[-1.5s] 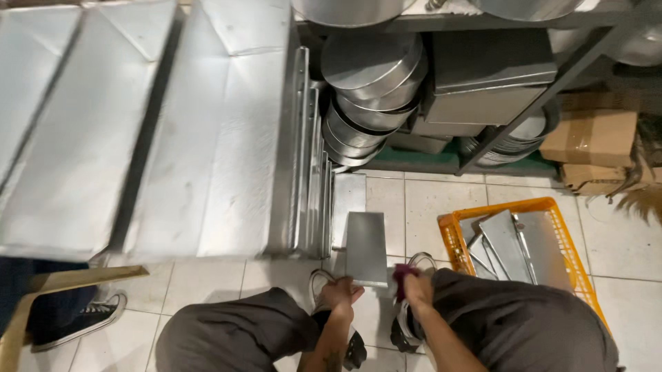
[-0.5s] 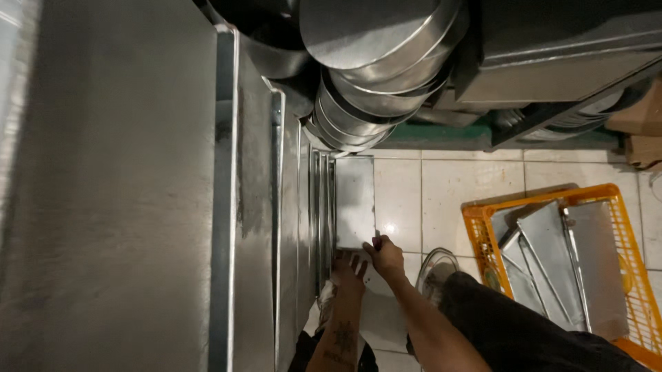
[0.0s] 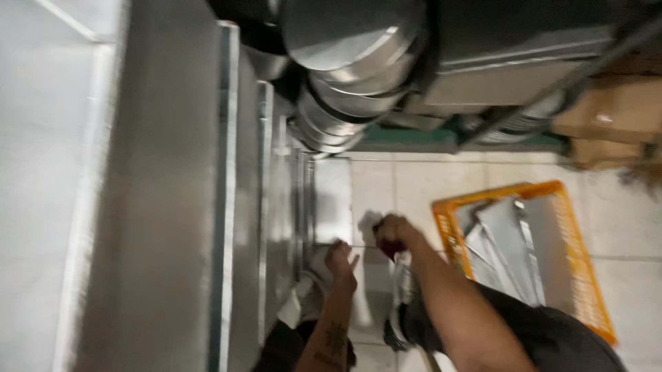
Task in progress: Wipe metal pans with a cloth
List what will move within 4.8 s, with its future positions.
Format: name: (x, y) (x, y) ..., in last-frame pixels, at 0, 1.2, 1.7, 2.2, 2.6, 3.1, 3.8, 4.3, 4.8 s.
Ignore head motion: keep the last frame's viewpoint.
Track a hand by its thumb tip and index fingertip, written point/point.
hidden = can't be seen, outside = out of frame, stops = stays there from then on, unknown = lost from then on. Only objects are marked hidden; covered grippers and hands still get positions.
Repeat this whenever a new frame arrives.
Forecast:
flat rectangular metal pan lid with dark stains: (508, 243) (493, 224) (457, 240) (380, 297) (374, 351) (370, 357) (369, 357) (349, 366) outside
maroon cloth: (387, 241) hidden hidden (450, 306) outside outside outside outside outside
left hand: (346, 252)/(345, 247) (478, 252)/(472, 249) (432, 231)/(429, 226) (337, 307)/(337, 272) (291, 358)/(313, 337) (284, 356)/(312, 340) (286, 360)/(311, 345) (273, 371)/(298, 356) outside
right hand: (383, 249)/(386, 250) (498, 257)/(504, 261) (471, 279)/(470, 271) (445, 345)/(439, 318) outside outside outside outside outside

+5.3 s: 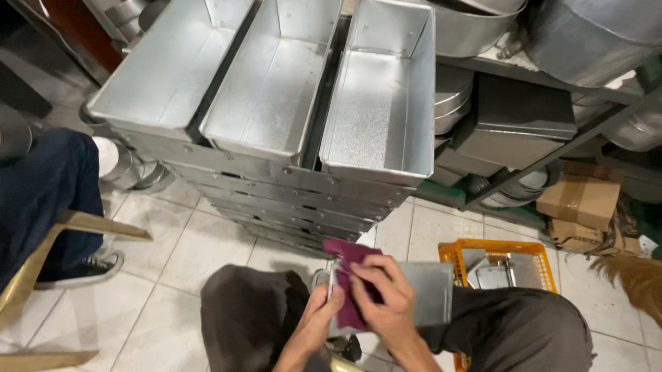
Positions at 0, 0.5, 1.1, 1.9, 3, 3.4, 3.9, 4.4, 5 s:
flat rectangular metal pan lid with dark stains: (391, 297) (388, 286) (387, 291) (368, 282) (348, 290) (325, 288) (358, 327) (362, 299) (380, 297)
maroon cloth: (353, 277) (368, 272) (352, 269) (334, 266) (365, 272) (376, 255) (342, 299) (423, 306) (381, 302)
left hand: (340, 292)/(349, 297) (324, 283)/(332, 293) (320, 282)/(330, 290) (313, 284)/(310, 297) (295, 323)/(295, 327) (275, 336)/(270, 322) (297, 343)/(317, 333) (271, 295)/(302, 270) (318, 291)/(335, 270)
right hand: (358, 280)/(359, 274) (366, 301)/(372, 273) (353, 294)/(350, 264) (338, 299)/(337, 261) (368, 299)/(370, 266) (375, 294)/(384, 258) (357, 307)/(347, 284) (432, 327)/(429, 311) (383, 331)/(376, 300)

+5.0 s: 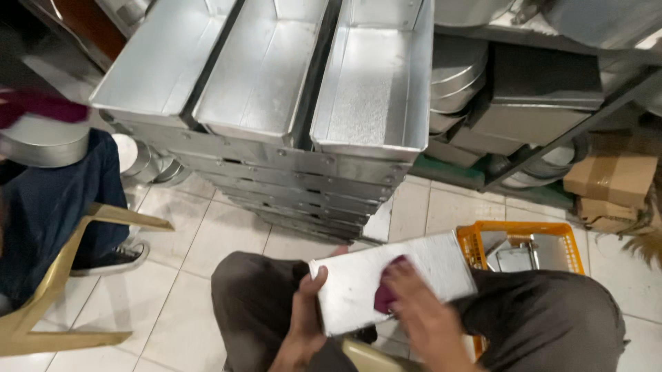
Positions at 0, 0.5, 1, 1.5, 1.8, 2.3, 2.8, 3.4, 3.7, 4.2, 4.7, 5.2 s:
flat rectangular metal pan lid with dark stains: (391, 281) (391, 278) (394, 279) (381, 272) (388, 275) (392, 285) (387, 279) (389, 284) (382, 284) (386, 287) (394, 299) (373, 310)
maroon cloth: (391, 285) (330, 288) (330, 285) (349, 294) (342, 303) (434, 283) (395, 272) (375, 273) (393, 267) (379, 271) (351, 275) (391, 270)
left hand: (328, 274)/(346, 255) (312, 276)/(344, 258) (315, 276)/(346, 258) (303, 278)/(333, 255) (320, 276)/(340, 259) (333, 284)/(346, 284) (325, 280)/(344, 262) (329, 287)/(347, 283) (324, 286)/(343, 284) (333, 290)/(346, 283) (339, 298)/(339, 304) (327, 302)/(331, 313)
right hand: (394, 314)/(386, 284) (346, 320)/(329, 290) (342, 296)/(332, 280) (353, 303)/(354, 299) (339, 308)/(335, 285) (449, 291)/(456, 286) (375, 311)/(378, 301) (357, 309)/(349, 288) (378, 295)/(379, 281) (370, 301)/(372, 280) (366, 293)/(355, 273) (391, 285)/(382, 276)

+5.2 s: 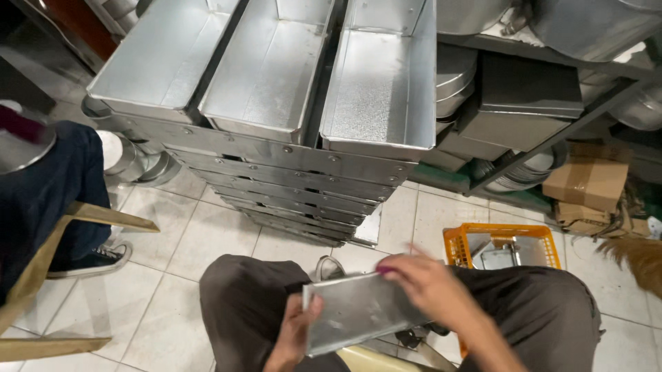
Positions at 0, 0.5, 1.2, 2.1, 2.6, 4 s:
flat rectangular metal pan lid with dark stains: (367, 310) (347, 313) (374, 308) (372, 304) (360, 290) (332, 296)
maroon cloth: (387, 270) (418, 259) (451, 253) (383, 241) (372, 240) (386, 318)
left hand: (320, 302)/(324, 314) (276, 318)/(275, 315) (293, 327)/(311, 300) (351, 278)/(364, 274) (337, 277)/(350, 270) (325, 292)/(324, 296)
right hand: (387, 285)/(378, 276) (416, 273)/(406, 261) (439, 260)/(432, 248) (373, 281)/(366, 250) (374, 272)/(367, 250) (379, 314)/(378, 314)

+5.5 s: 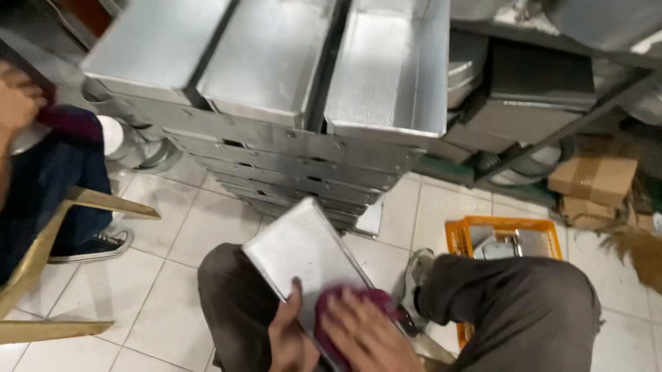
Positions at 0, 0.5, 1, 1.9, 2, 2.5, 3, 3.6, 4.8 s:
flat rectangular metal pan lid with dark stains: (316, 281) (324, 299) (313, 303) (386, 305) (389, 306) (386, 291) (377, 296) (371, 312) (379, 319)
maroon cloth: (350, 315) (347, 321) (416, 346) (395, 319) (400, 311) (355, 295) (384, 265) (404, 262) (412, 250)
left hand: (323, 308)/(351, 307) (288, 311)/(304, 294) (275, 308)/(285, 294) (328, 288)/(348, 263) (330, 294)/(352, 267) (315, 295)/(346, 281) (316, 302)/(345, 282) (314, 326)/(346, 296) (375, 363)/(382, 344)
right hand: (342, 361)/(323, 343) (343, 361)/(327, 327) (421, 353)/(403, 341) (387, 364)/(377, 341) (391, 340)/(379, 312) (347, 332)/(338, 290) (370, 307)/(360, 270) (389, 285)/(377, 269) (421, 275)/(407, 266)

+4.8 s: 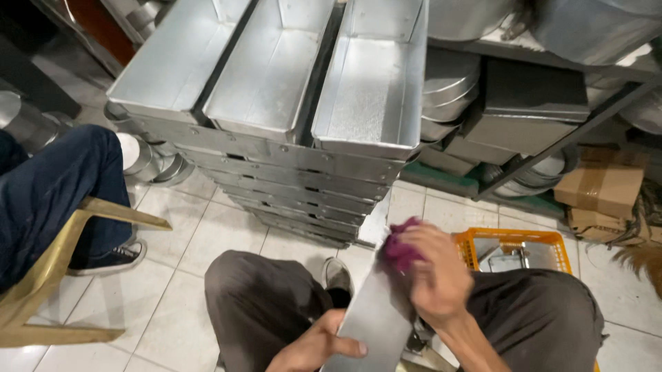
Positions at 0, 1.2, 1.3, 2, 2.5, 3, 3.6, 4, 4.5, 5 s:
flat rectangular metal pan lid with dark stains: (374, 315) (361, 302) (350, 285) (355, 314) (377, 316) (404, 283) (398, 238) (381, 237) (377, 220) (379, 216)
maroon cloth: (402, 246) (379, 267) (369, 273) (388, 278) (458, 298) (509, 210) (427, 298) (401, 282) (393, 267) (407, 259)
left hand: (369, 356)/(377, 339) (365, 349)/(365, 321) (360, 348)/(361, 323) (392, 349)/(386, 322) (294, 336)/(297, 300) (351, 307)/(348, 305) (389, 272)/(384, 270) (379, 262)/(378, 267) (374, 259)/(375, 258) (382, 261)/(380, 258)
right hand: (409, 270)/(399, 262) (373, 283)/(373, 249) (366, 302)/(371, 260) (389, 286)/(386, 265) (449, 311)/(434, 293) (509, 220)/(505, 201) (415, 280)/(421, 289) (401, 271)/(402, 274) (389, 255)/(389, 265) (401, 255)/(409, 260)

